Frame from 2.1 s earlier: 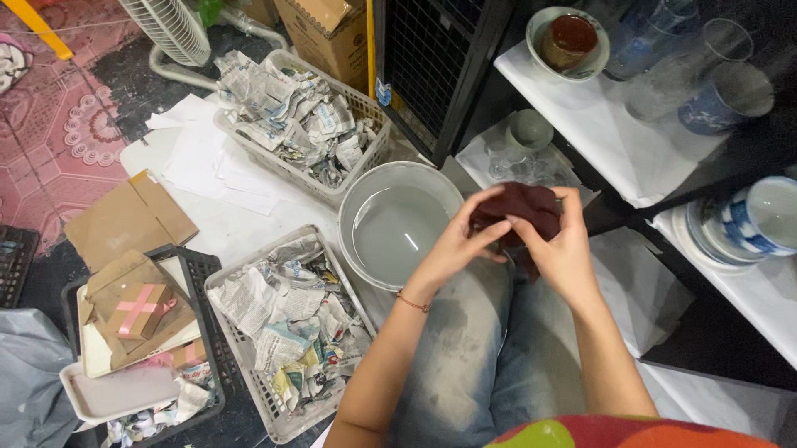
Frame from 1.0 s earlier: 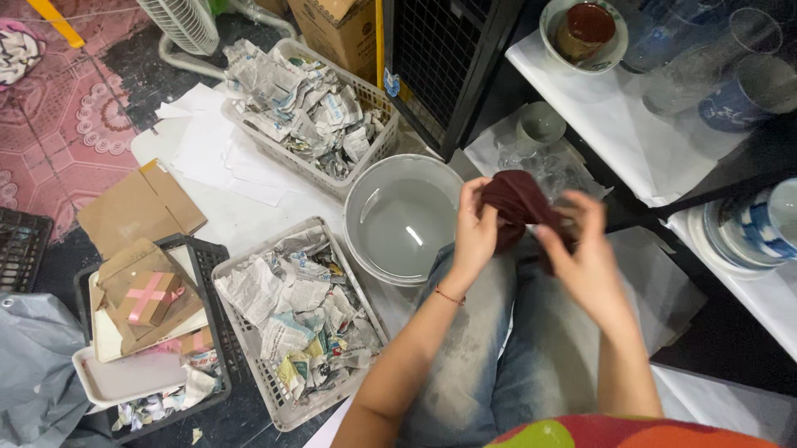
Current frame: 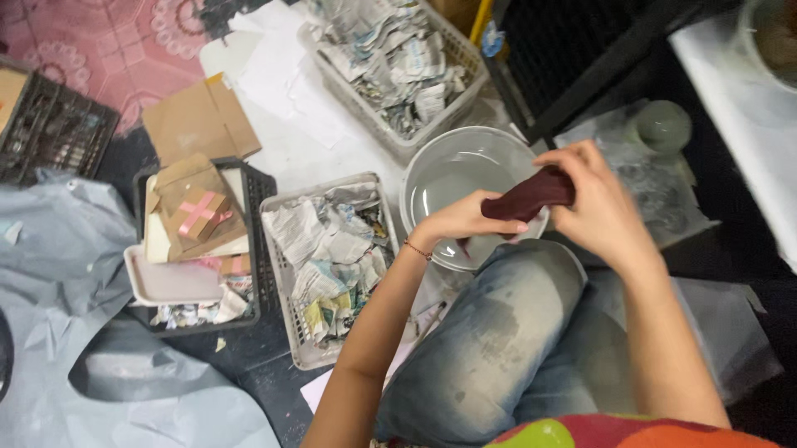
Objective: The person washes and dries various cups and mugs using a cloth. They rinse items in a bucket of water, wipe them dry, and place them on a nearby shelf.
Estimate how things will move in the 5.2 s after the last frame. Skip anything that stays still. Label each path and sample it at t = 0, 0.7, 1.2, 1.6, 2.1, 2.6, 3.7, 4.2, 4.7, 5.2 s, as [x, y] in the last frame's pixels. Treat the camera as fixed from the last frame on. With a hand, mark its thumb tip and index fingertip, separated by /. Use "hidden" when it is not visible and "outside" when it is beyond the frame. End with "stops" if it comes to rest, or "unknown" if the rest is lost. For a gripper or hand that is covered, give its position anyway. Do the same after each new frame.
maroon cloth: [529, 197] [519, 190] [478, 198] [493, 231] [470, 218] [497, 214] [485, 196] [474, 215] [477, 209] [481, 207]
left hand: [527, 230]/[529, 220] [496, 227]/[492, 194] [500, 204]/[500, 162] [434, 200]/[456, 158] [482, 209]/[493, 214] [501, 235]/[491, 222] [440, 167]/[469, 180] [451, 159]/[496, 188] [501, 236]/[483, 238] [476, 212]/[475, 210]
right hand: [560, 205]/[539, 163] [542, 176]/[520, 167] [490, 242]/[504, 164] [496, 227]/[490, 205] [507, 215]/[490, 172] [502, 202]/[499, 195] [516, 197]/[515, 185] [487, 222]/[466, 185] [488, 205]/[480, 195] [490, 219]/[494, 215]

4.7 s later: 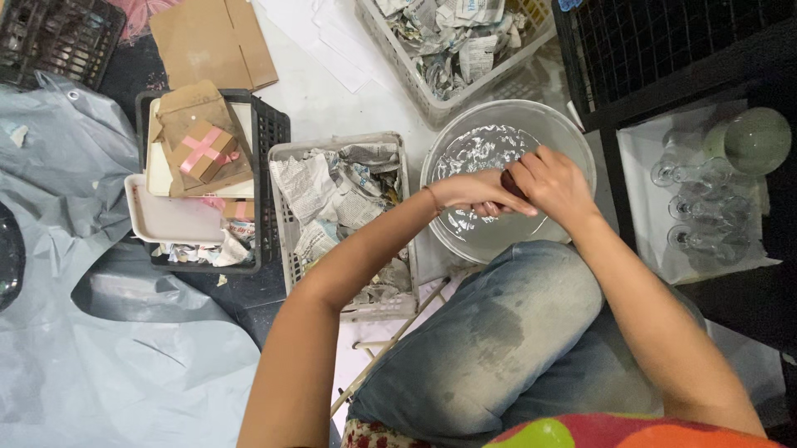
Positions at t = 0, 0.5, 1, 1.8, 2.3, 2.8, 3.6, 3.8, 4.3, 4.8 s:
maroon cloth: [511, 183] [512, 181] [510, 158] [502, 160] [537, 153] [551, 173] [673, 247] [671, 244] [698, 289] outside
left hand: [531, 216]/[510, 215] [505, 185]/[504, 182] [505, 185]/[493, 184] [496, 162]/[494, 161] [531, 167]/[535, 127] [492, 111]/[528, 136] [642, 165]/[653, 175] [654, 179]/[659, 165] [655, 218]/[634, 208] outside
right hand: [524, 181]/[517, 169] [520, 195]/[525, 191] [529, 183]/[494, 166] [515, 162]/[516, 158] [537, 169]/[553, 130] [610, 161]/[595, 140] [718, 244]/[755, 233] [651, 272]/[652, 260] [729, 295]/[730, 277] outside

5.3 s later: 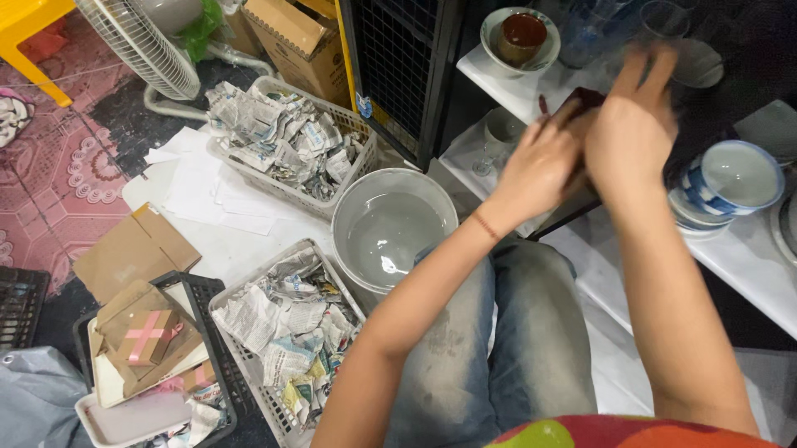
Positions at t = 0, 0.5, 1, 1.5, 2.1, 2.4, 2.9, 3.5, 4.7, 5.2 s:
maroon cloth: [583, 106] [573, 115] [554, 166] hidden hidden hidden hidden hidden hidden hidden
tall clear glass: [633, 44] [619, 58] [469, 136] [388, 227] [388, 248] [391, 251] [386, 250] [409, 245] [383, 223] [375, 222]
left hand: [585, 171]/[594, 130] [618, 163]/[616, 123] [527, 160]/[517, 128] [391, 224]/[414, 224] [387, 237]/[395, 236] [391, 239]/[397, 237] [381, 239]/[390, 241] [420, 233]/[406, 236] [404, 240]/[407, 244] [377, 224]/[389, 221]
right hand: [603, 122]/[636, 59] [632, 79]/[639, 66] [565, 137]/[586, 138] [419, 230]/[416, 227] [419, 257]/[389, 243] [432, 262]/[413, 251] [412, 243]/[400, 242] [422, 235]/[421, 241] [418, 232]/[408, 225] [408, 222]/[405, 220]

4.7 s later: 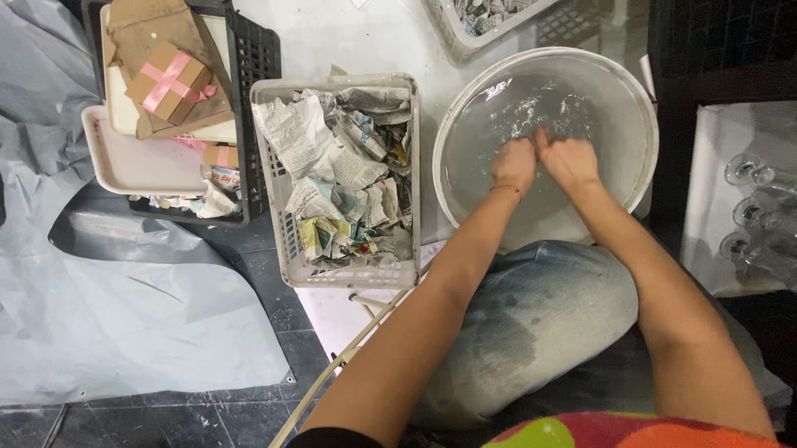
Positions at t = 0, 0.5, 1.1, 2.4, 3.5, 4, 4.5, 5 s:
tall clear glass: [538, 128] [535, 125] [530, 134] [536, 134] [535, 131] [520, 141] [521, 146] [516, 141]
left hand: [527, 147]/[525, 153] [515, 110]/[528, 114] [514, 112]/[522, 115] [518, 114]/[524, 117] [521, 107]/[531, 117] [527, 116]/[532, 124] [507, 120]/[511, 123] [496, 119]/[501, 120]
right hand: [552, 152]/[547, 135] [555, 136]/[552, 130] [522, 178]/[510, 147] [526, 173]/[513, 125] [541, 166]/[534, 153] [527, 166]/[519, 136] [535, 167]/[524, 157] [542, 138]/[534, 155]

